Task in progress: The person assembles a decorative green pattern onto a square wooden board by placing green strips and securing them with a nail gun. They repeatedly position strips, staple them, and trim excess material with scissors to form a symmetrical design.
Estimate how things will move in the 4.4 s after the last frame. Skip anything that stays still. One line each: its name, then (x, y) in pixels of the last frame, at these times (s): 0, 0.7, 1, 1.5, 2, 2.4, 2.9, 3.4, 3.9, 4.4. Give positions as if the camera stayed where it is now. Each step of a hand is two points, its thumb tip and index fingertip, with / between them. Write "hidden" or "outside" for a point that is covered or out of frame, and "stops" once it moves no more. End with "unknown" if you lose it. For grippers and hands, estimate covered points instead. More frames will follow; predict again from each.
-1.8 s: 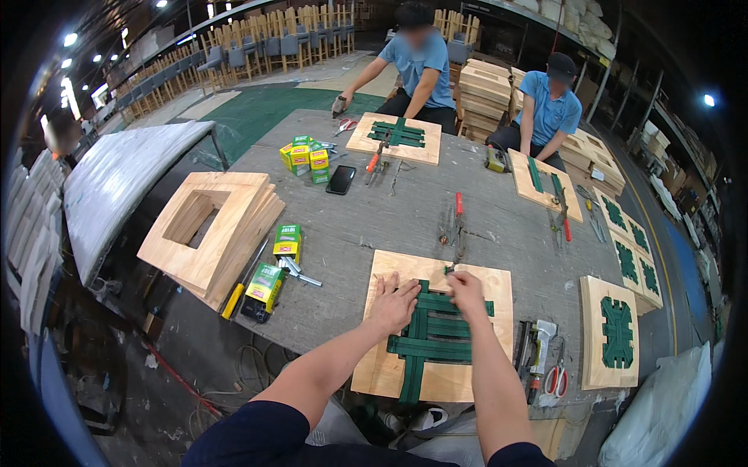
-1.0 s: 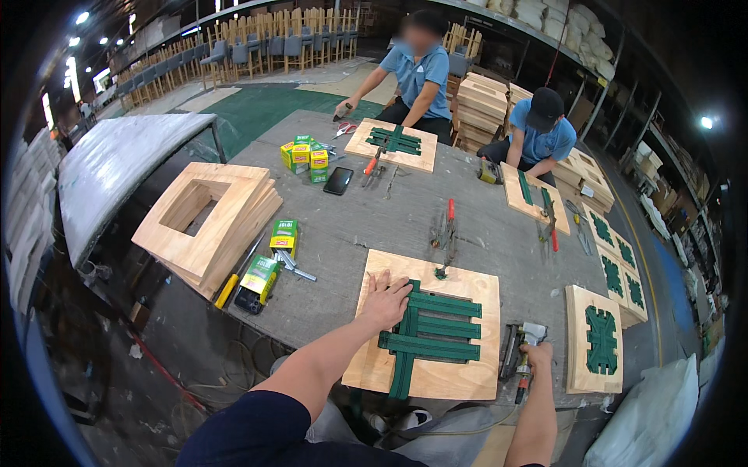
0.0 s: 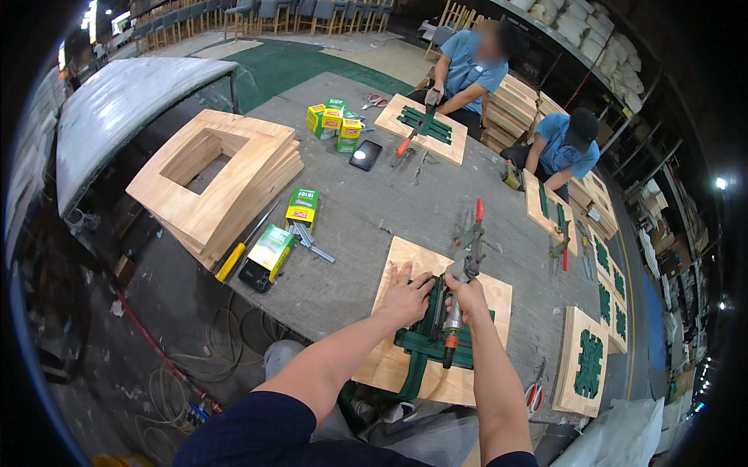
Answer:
pneumatic staple gun: (453, 304) (448, 302) (445, 299) (447, 303) (454, 303) (500, 339) (508, 346) stops
long green webbing strap: (418, 354) (419, 353) (419, 351) (420, 352) (420, 352) (419, 350) (411, 351) (411, 351) (403, 372) (399, 402)
left hand: (427, 297)/(432, 279) (424, 296)/(428, 284) (422, 296)/(424, 287) (421, 297)/(423, 289) (421, 296)/(424, 286) (433, 293)/(432, 274) (426, 283)/(424, 274) (375, 404)/(378, 407) (401, 400)/(396, 393) (395, 438)/(396, 447)
right hand: (447, 274)/(448, 280) (441, 273)/(443, 279) (437, 272)/(440, 277) (437, 277)/(439, 281) (444, 278)/(448, 283) (514, 311)/(504, 320) (518, 344)/(518, 349) (489, 414)/(487, 410) (447, 417)/(445, 411) (419, 363)/(397, 366)

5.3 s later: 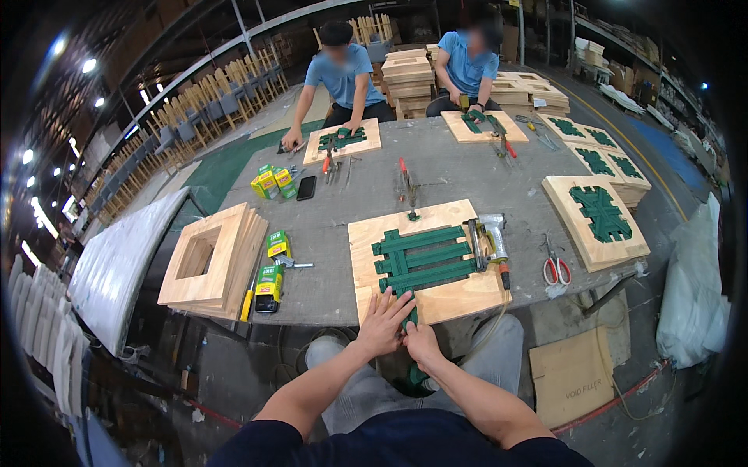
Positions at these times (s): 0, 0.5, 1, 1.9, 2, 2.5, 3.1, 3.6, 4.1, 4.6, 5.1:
pneumatic staple gun: (491, 242) (491, 242) (491, 242) (491, 242) (491, 242) (491, 242) (498, 244) (445, 317) (438, 321) (436, 323) (447, 328)
long green webbing strap: (410, 320) (411, 326) (414, 330) (414, 322) (412, 321) (412, 320) (421, 316) stops
left hand: (401, 332)/(414, 299) (401, 335)/(417, 308) (402, 335)/(419, 311) (424, 340)/(422, 345) (423, 339)/(421, 349) (424, 341)/(422, 331) (431, 338)/(431, 328) stops
right hand: (408, 322)/(403, 334) (411, 331)/(406, 342) (413, 335)/(408, 346) (416, 343)/(414, 352) (413, 348)/(412, 357) (447, 332)/(444, 336) (491, 237)/(496, 233) (431, 302)/(438, 301) (421, 312)/(427, 309) (417, 317)/(425, 317) (426, 314)/(436, 311)

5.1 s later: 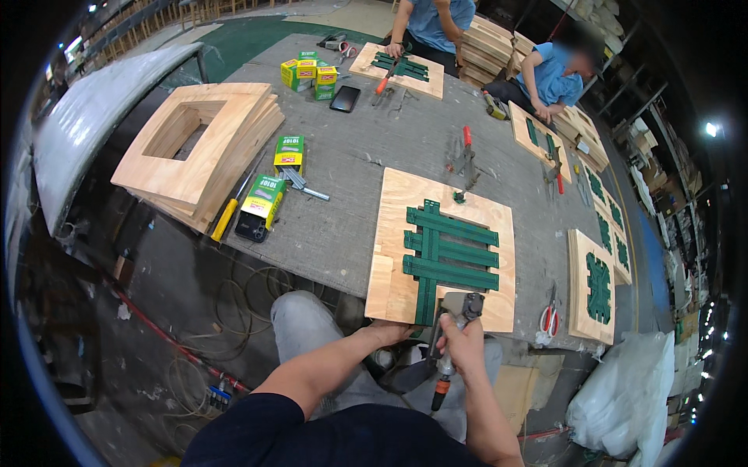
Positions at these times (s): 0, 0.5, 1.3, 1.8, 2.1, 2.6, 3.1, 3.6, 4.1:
pneumatic staple gun: (451, 335) (463, 346) (447, 321) (442, 319) (438, 321) (494, 318) (508, 287) stops
red-handled scissors: (550, 315) (550, 315) (550, 315) (550, 315) (550, 315) (550, 315) (550, 315) (544, 305) (529, 307)
long green webbing strap: (425, 307) (419, 315) (399, 298) (402, 298) (401, 298) (416, 290) (415, 288) (414, 290) (398, 301)
left hand: (422, 328)/(423, 314) (427, 308)/(426, 319) (430, 248)/(431, 259) (432, 248)/(433, 261) (430, 248)/(432, 261) (425, 284)/(413, 284) (418, 294)/(408, 289) (425, 295)/(414, 291) (423, 257)/(425, 266)
right hand: (441, 316)/(448, 313) (453, 321)/(457, 320) (432, 303)/(438, 301) (425, 303)/(434, 299) (419, 305)/(426, 304) (495, 290)/(489, 296) (504, 270)/(507, 283) (540, 315)/(551, 308) (519, 311)/(527, 284)

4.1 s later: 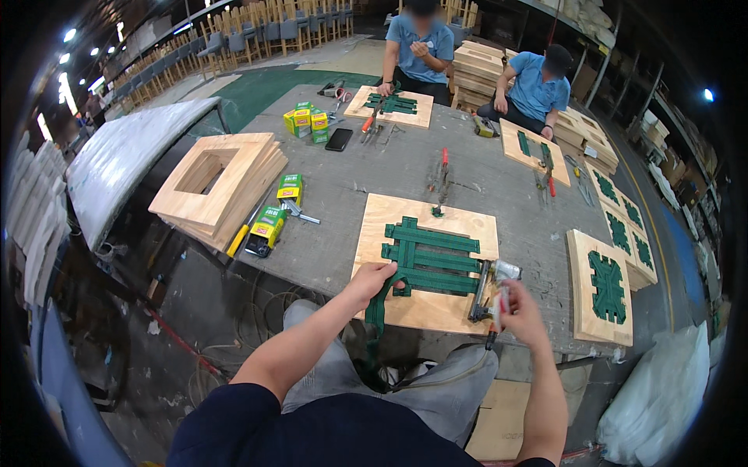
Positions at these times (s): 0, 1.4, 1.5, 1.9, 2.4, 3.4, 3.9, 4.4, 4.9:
pneumatic staple gun: (491, 292) (491, 292) (491, 292) (491, 292) (512, 295) (521, 302) stops
red-handled scissors: (500, 304) (480, 298) (495, 298) (535, 301) (538, 311) stops
long green webbing strap: (378, 306) (376, 315) (376, 329) (372, 347) (364, 343) (390, 297) (438, 320) (440, 301) (441, 281)
left hand: (396, 265)/(402, 275) (378, 309)/(378, 320) (374, 320)/(372, 330) (366, 316)/(374, 328) (355, 303)/(365, 315) (389, 254)/(380, 223) (441, 281)/(438, 273) (437, 289)/(432, 281) (444, 276)/(441, 272)
right hand: (497, 311)/(504, 285) (474, 299)/(485, 283) (486, 296)/(500, 282) (511, 296)/(519, 299) (509, 294)/(525, 292) (386, 340)/(381, 340) (429, 359)/(431, 357) (429, 308)/(429, 298) (465, 276)/(448, 279)

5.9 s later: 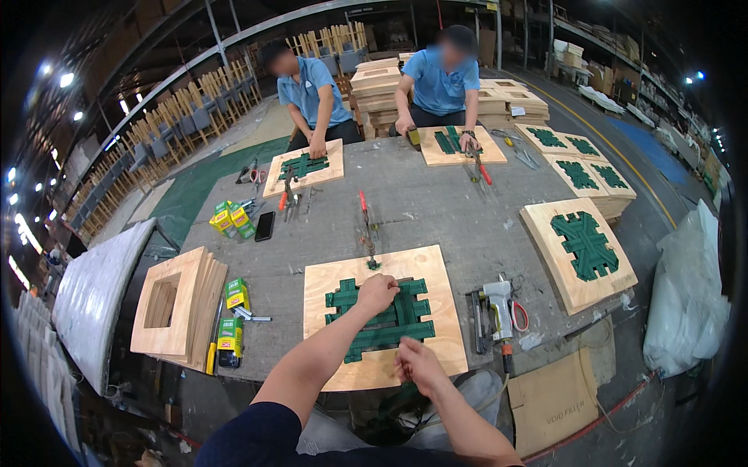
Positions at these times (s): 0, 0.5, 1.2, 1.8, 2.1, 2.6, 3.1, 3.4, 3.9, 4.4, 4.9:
long green webbing strap: (404, 309) (397, 298) (405, 293) (400, 310) (399, 309) (403, 309) (410, 321) (410, 321) (412, 324) (413, 327) (415, 331)
left hand: (399, 291)/(395, 286) (391, 285)/(387, 282) (402, 277)/(396, 276) (392, 267)/(393, 259) (395, 274)/(395, 263) (401, 270)/(399, 269) (402, 270)/(402, 270) (400, 271)/(399, 266) (401, 280)/(401, 272) (401, 274)/(400, 275) (408, 291)/(406, 276)
right hand: (402, 344)/(400, 340) (409, 288)/(396, 291) (423, 276)/(403, 284) (386, 340)/(388, 332) (386, 352)/(387, 343) (388, 337)/(389, 333) (417, 292)/(416, 290) (413, 277)/(412, 267) (412, 277)/(411, 273) (410, 271)/(410, 270) (411, 270)/(413, 268)

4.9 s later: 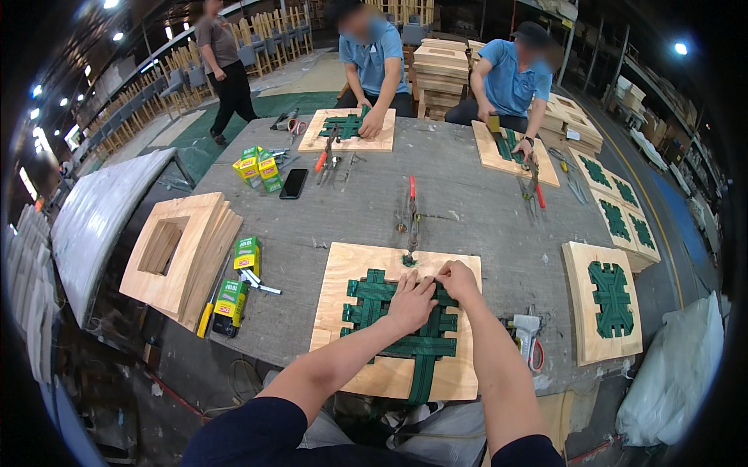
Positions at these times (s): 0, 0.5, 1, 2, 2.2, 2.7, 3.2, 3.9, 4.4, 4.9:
pneumatic staple gun: (524, 339) (524, 339) (524, 339) (523, 338) (494, 321) (448, 298) (445, 299) (440, 300) (444, 300) (455, 297)
long green webbing strap: (428, 341) (426, 342) (426, 347) (427, 356) (428, 357) (431, 360) (431, 360) (431, 363) (431, 360) (421, 349)
right hand: (440, 274)/(441, 272) (435, 278)/(438, 275) (461, 272)/(459, 272) (521, 317)/(529, 318) (495, 287)/(500, 293) (442, 271)/(447, 276) (437, 270)/(442, 273) (432, 275)/(438, 276) (434, 276)/(439, 277) (441, 273)/(451, 275)

